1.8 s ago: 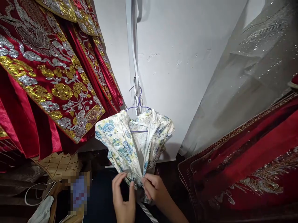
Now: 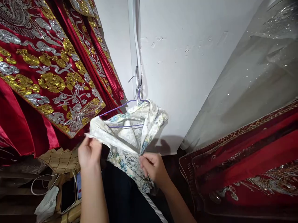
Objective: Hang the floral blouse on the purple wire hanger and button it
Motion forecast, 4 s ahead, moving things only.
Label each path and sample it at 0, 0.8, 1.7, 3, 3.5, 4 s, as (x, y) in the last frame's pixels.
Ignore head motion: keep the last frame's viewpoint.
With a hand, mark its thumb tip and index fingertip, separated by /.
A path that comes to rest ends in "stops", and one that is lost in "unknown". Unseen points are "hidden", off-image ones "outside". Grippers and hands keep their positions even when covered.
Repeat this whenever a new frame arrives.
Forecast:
floral blouse: (130, 142) (161, 191) (149, 161) (161, 151) (171, 149) (165, 166)
purple wire hanger: (133, 113) (133, 113) (133, 113) (133, 113) (157, 94) hidden
left hand: (91, 131)/(93, 126) (163, 164)/(166, 166) (115, 163)/(115, 166) (115, 117)/(116, 115) (117, 112)/(118, 104) (134, 124)/(140, 119)
right hand: (140, 158)/(143, 170) (162, 168)/(147, 169) (167, 127)/(170, 131) unknown

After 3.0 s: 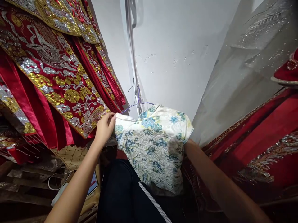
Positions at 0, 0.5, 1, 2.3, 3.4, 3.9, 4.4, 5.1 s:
floral blouse: (155, 146) (159, 141) (150, 151) (146, 142) (141, 141) (141, 141) (141, 141) (137, 138)
purple wire hanger: (141, 107) (146, 100) hidden hidden (132, 118) stops
left hand: (116, 119)/(117, 118) (117, 114)/(118, 108) (128, 122)/(133, 119) (139, 142)/(135, 130) (140, 166)/(131, 161) (147, 171)/(143, 165) (148, 176)/(145, 172) (143, 154)/(143, 146)

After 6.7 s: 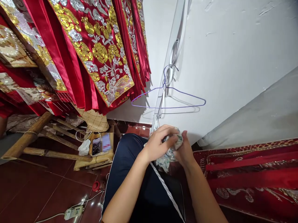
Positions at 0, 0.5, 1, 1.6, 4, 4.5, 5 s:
floral blouse: (169, 151) (164, 135) (152, 139) (158, 132) (167, 127) (156, 122) (152, 122)
purple wire hanger: (167, 97) (167, 97) (167, 97) (167, 97) (205, 95) (183, 86) (183, 86)
left hand: (177, 135)/(181, 135) (151, 138)/(146, 141) (132, 136)/(129, 142) (143, 107)/(146, 104) (141, 113)/(150, 119) (139, 129)/(136, 126) (145, 134)/(141, 130)
right hand: (182, 130)/(166, 134) (174, 115)/(174, 108) (170, 117)/(167, 116) (178, 128)/(174, 127) (205, 121)/(216, 104) (184, 127)/(187, 118) (161, 133)/(159, 140)

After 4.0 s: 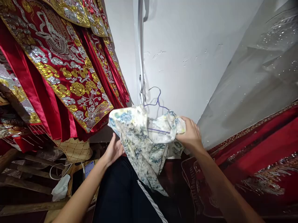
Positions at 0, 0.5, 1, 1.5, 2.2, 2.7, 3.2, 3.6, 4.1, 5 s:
floral blouse: (145, 142) (137, 139) (133, 140) (131, 141) (148, 141) (149, 136) (149, 152) (152, 171) (141, 153) (150, 149)
purple wire hanger: (157, 115) (141, 111) stops
left hand: (120, 134)/(131, 137) (122, 149)/(121, 146) (127, 153)/(125, 149) (120, 156)/(111, 153) (147, 158)/(145, 161) (134, 113)/(134, 114) (126, 144)/(133, 144) (149, 150)/(152, 145) (123, 153)/(121, 159) (126, 116)/(128, 114)
right hand: (174, 131)/(177, 117) (158, 140)/(158, 132) (141, 150)/(141, 157) (147, 151)/(149, 160) (147, 113)/(145, 117) (146, 125)/(148, 131) (144, 166)/(148, 175) (151, 145)/(138, 151) (151, 123)/(149, 122) (172, 130)/(175, 115)

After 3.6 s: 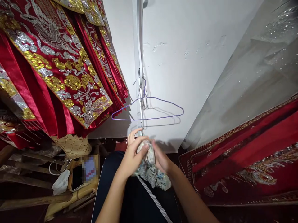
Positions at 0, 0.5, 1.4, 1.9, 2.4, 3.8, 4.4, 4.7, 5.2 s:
floral blouse: (151, 166) (140, 148) (149, 144) (156, 134) (154, 137) (147, 136) (146, 139) (142, 134) (142, 135)
purple wire hanger: (147, 107) (147, 107) (147, 107) (147, 107) (147, 107) (133, 104) (142, 113) stops
left hand: (148, 145)/(151, 141) (122, 149)/(121, 155) (125, 111)/(127, 110) (117, 108)/(117, 110) (115, 112)/(116, 112) (131, 132)/(134, 125) (147, 155)/(144, 165) (147, 159)/(147, 167) (149, 160)/(141, 148)
right hand: (150, 140)/(137, 147) (150, 119)/(148, 118) (171, 125)/(175, 110) unknown

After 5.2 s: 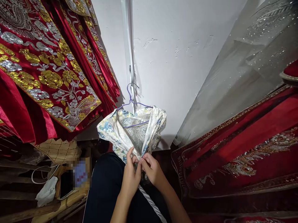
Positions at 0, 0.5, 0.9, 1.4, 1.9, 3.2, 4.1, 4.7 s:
floral blouse: (134, 135) (137, 135) (136, 138) (129, 136) (145, 151) (140, 145) (135, 145) (147, 135)
left hand: (142, 161)/(134, 148) (142, 162)/(142, 168) (132, 139)/(131, 128) (92, 122)/(95, 123) (131, 153)/(136, 153) (128, 151)/(130, 155) (113, 127)/(117, 125) (105, 114)/(106, 114)
right hand: (141, 159)/(143, 164) (139, 142)/(139, 149) (137, 120)/(135, 126) (138, 134)/(137, 140) (143, 152)/(143, 158) (139, 119)/(134, 114) (147, 129)/(151, 133) (171, 114)/(168, 114)

